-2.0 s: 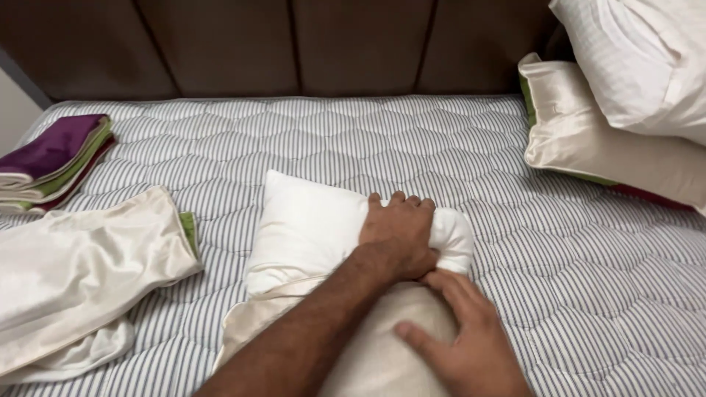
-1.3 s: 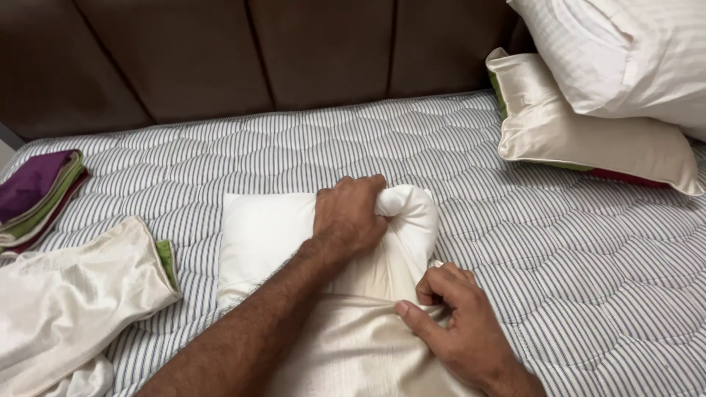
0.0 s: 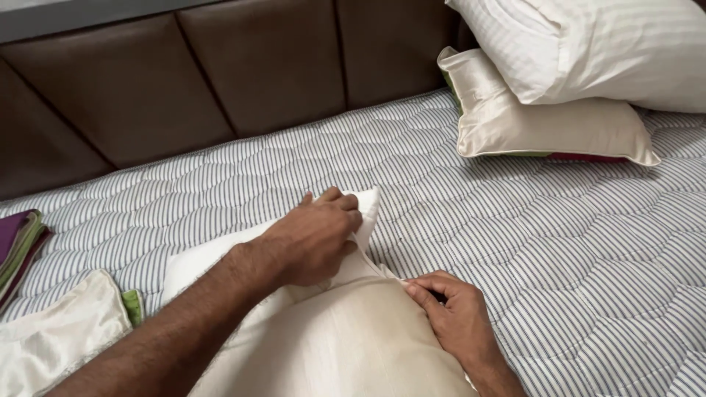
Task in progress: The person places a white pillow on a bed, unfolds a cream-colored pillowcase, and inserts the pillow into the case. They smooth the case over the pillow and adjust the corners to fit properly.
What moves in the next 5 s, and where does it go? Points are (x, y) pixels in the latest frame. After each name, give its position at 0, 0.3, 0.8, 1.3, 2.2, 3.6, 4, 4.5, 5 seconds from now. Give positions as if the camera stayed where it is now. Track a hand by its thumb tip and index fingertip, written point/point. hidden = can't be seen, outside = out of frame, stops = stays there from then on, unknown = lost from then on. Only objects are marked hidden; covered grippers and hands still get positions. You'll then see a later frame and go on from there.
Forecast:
white square pillow: (281, 259) (275, 251) (268, 286) (274, 285) (223, 297) (289, 263) (313, 267) (281, 278) (283, 272)
cream satin pillowcase: (336, 347) (342, 340) (345, 360) (297, 378) outside (326, 396) (299, 387) (315, 384) outside
left hand: (354, 248)/(357, 231) (325, 225)/(325, 208) (313, 278)/(306, 225) unknown
right hand: (410, 290)/(406, 285) (412, 294)/(408, 290) (416, 317)/(410, 317) (361, 377)/(350, 337) (180, 385)/(191, 315) (233, 285)/(244, 266) (261, 235)/(275, 220) (209, 285)/(231, 237) (334, 340)/(337, 311)

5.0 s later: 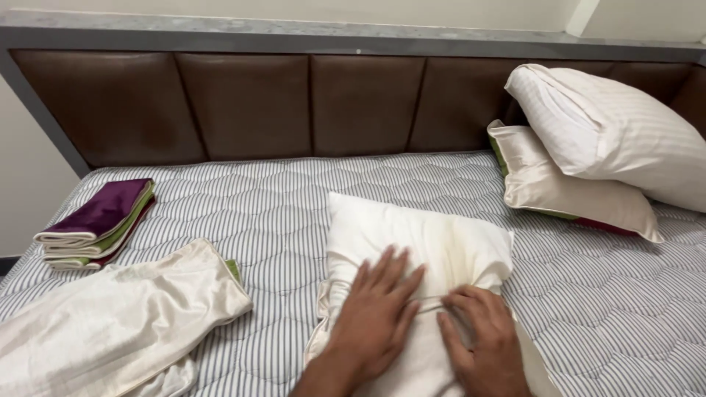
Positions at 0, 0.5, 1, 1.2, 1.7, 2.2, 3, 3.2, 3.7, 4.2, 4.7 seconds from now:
white square pillow: (417, 265) (415, 269) (413, 274) (412, 277) (406, 277) (413, 274) (390, 270) (388, 270) (398, 277) stops
cream satin pillowcase: (425, 355) (404, 345) (435, 343) (439, 344) (441, 341) (447, 353) (447, 350) (443, 346) (429, 357) (410, 360) (405, 378)
left hand: (415, 302)/(418, 263) (499, 286)/(482, 247) (473, 276)/(476, 256) (467, 271)/(473, 251) (456, 257)/(460, 237) (497, 282)/(519, 261) (474, 279)/(465, 267) (470, 268)/(462, 264) (493, 290)/(489, 273) (337, 374)/(321, 325) outside/(311, 344)
right hand: (443, 319)/(447, 299) (495, 315)/(488, 301) (489, 314)/(487, 308) (497, 321)/(497, 313) (500, 330)/(504, 320) (503, 311)/(492, 304) (492, 315)/(481, 313) (493, 323)/(483, 318) (491, 334)/(484, 331) (480, 364)/(491, 314) (491, 383)/(487, 328)

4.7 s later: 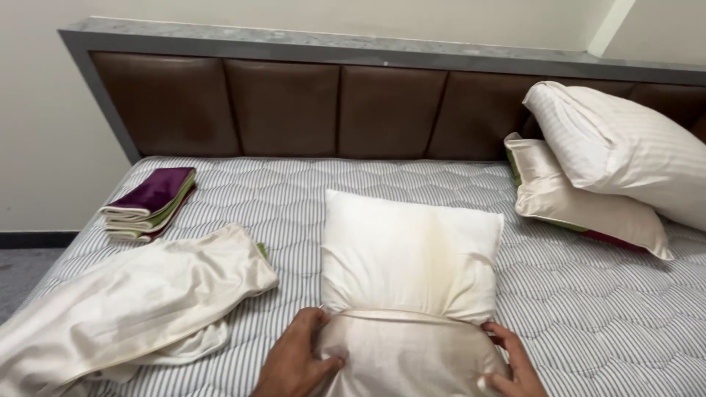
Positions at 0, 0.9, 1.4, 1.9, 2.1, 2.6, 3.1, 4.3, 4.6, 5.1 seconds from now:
white square pillow: (410, 270) (412, 261) (415, 252) (397, 253) (401, 248) (399, 253) (400, 259) (389, 262) stops
cream satin pillowcase: (408, 358) (414, 365) (422, 350) (400, 345) (403, 349) (405, 372) (398, 366) (409, 362) (408, 372) (409, 374)
left hand: (341, 361)/(326, 316) (352, 365)/(336, 311) (362, 342)/(345, 319) (337, 331)/(329, 321) (345, 345)/(334, 314) (336, 354)/(325, 317) (333, 347)/(308, 333) (343, 370)/(333, 341) (335, 372)/(331, 338) (303, 355)/(305, 317)
right hand: (489, 375)/(489, 325) (480, 385)/(492, 333) (496, 368)/(501, 343) (464, 358)/(470, 333) (473, 358)/(479, 326) (475, 386)/(480, 340) (473, 382)/(479, 350) (480, 329)/(485, 331) (484, 352)/(479, 343) (507, 374)/(497, 364)

